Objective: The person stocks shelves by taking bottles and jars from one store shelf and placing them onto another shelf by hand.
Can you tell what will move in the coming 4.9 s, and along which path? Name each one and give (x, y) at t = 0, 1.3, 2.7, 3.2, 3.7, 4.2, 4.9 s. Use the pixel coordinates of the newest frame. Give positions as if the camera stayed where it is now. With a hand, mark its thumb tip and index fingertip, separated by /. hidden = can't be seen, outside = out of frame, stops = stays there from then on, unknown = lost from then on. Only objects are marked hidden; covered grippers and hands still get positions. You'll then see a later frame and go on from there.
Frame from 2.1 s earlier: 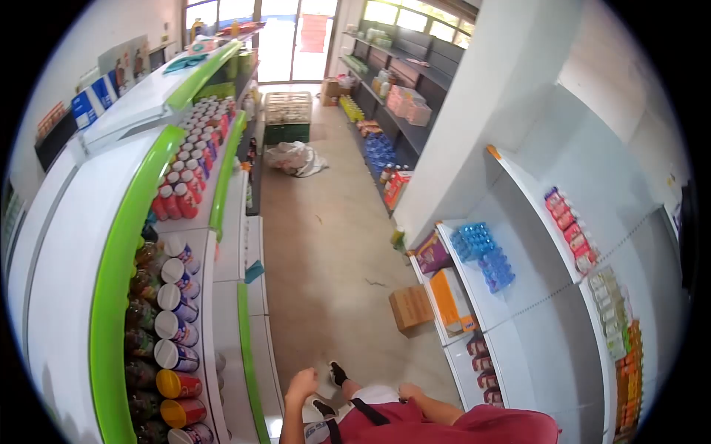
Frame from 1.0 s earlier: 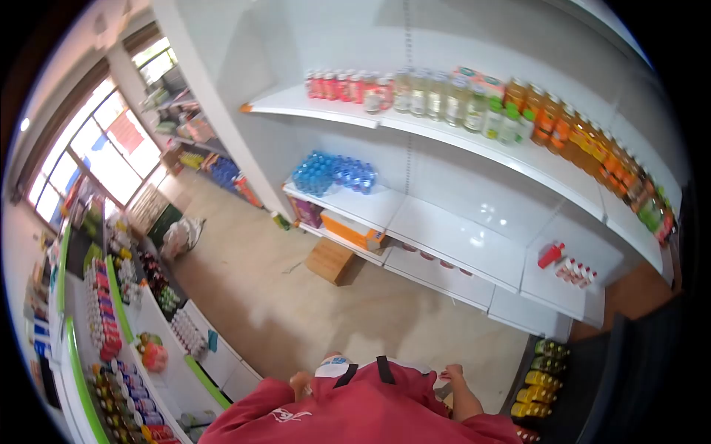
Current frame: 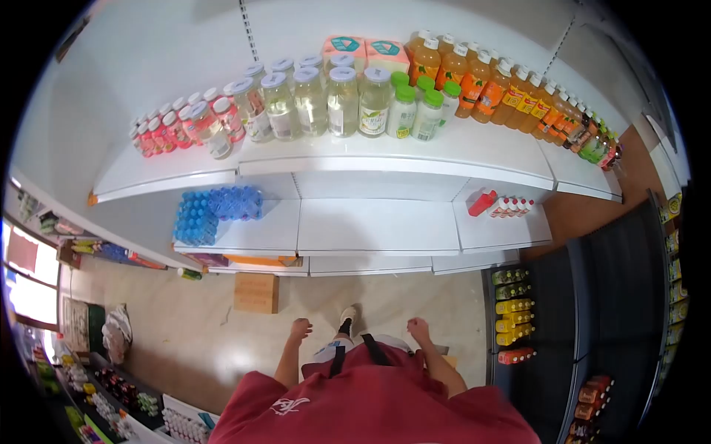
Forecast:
white coconut water bottle with green cap: (449, 103) (451, 100) (465, 118) stops
left hand: (308, 320)/(309, 319) (465, 125)/(447, 102) (468, 124)/(459, 108) (468, 123)/(458, 107) (466, 124)/(459, 108) (467, 123)/(461, 108) (472, 123)/(462, 108)
right hand: (408, 322)/(407, 321) (473, 111)/(463, 104) (471, 116)/(468, 108) stops

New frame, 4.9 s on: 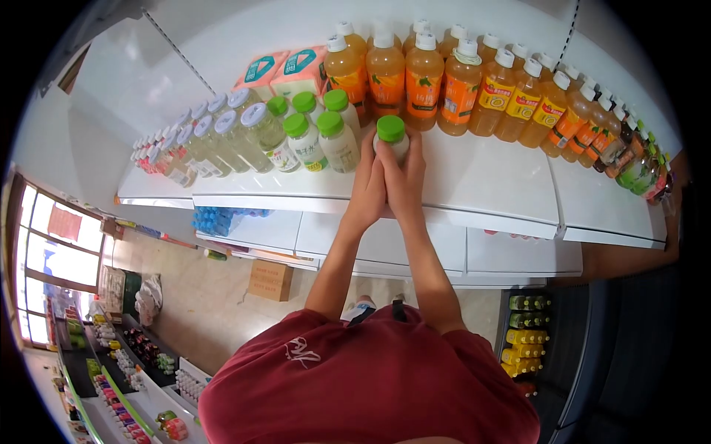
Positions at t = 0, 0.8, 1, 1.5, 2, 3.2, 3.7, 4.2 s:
white coconut water bottle with green cap: (391, 140) (392, 142) (393, 142) (417, 157) (292, 261) outside outside outside
left hand: (382, 153)/(382, 128) (382, 154)/(383, 128) (383, 155)/(382, 129) (407, 171)/(401, 133) (297, 288)/(270, 225) outside outside outside
right hand: (382, 141)/(394, 128) (384, 143)/(394, 129) (384, 144)/(395, 130) (400, 159)/(415, 139) (299, 284)/(300, 203) outside outside outside

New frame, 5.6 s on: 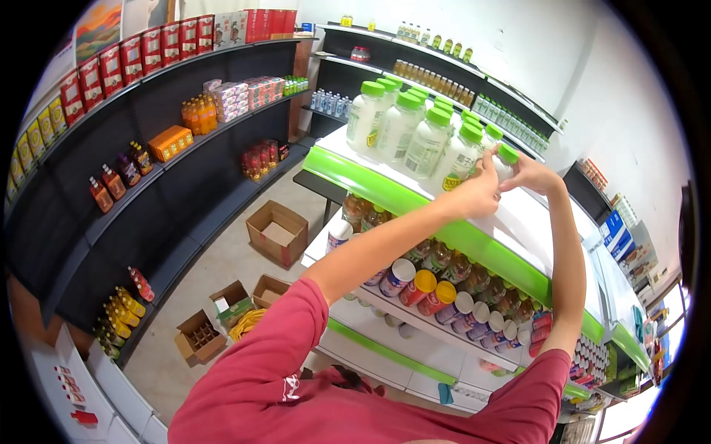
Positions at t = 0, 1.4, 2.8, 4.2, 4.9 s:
left hand: (497, 195)/(488, 151) (496, 191)/(489, 146) (495, 187)/(502, 163) outside unknown
right hand: (501, 191)/(487, 153) (495, 184)/(495, 160) (497, 171)/(502, 151) (595, 362)/(608, 368) outside

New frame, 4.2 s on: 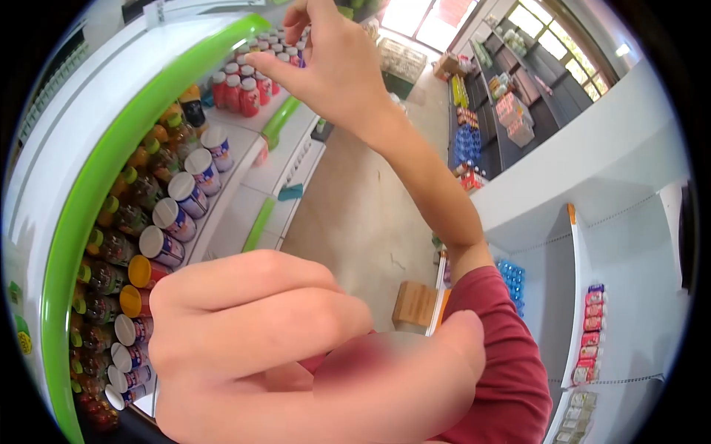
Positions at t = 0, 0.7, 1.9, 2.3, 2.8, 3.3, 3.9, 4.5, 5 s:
left hand: (429, 387)/(402, 330) outside (392, 374)/(394, 367) outside outside outside outside outside outside
right hand: (261, 49)/(296, 18) (402, 367)/(407, 362) outside outside outside outside outside outside outside

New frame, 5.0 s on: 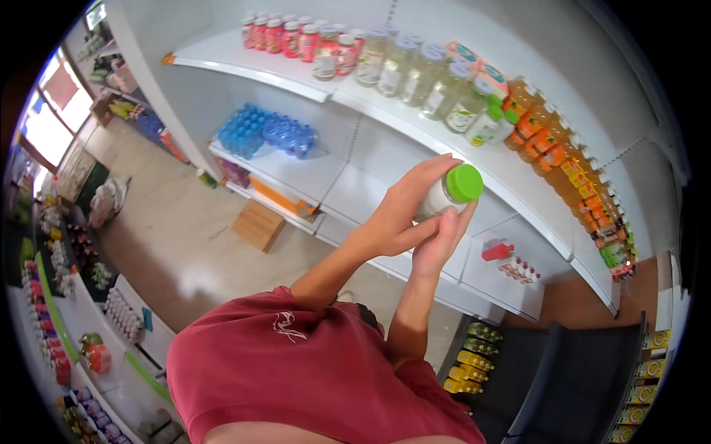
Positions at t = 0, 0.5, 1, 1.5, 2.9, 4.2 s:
white coconut water bottle with green cap: (450, 193) (252, 212) (60, 298) (61, 408) hidden hidden
left hand: (441, 215)/(453, 160) (244, 240)/(233, 196) (61, 308)/(48, 303) unknown
right hand: (452, 205)/(457, 176) (255, 219)/(260, 200) (60, 296)/(60, 288) (60, 402)/(59, 403) unknown

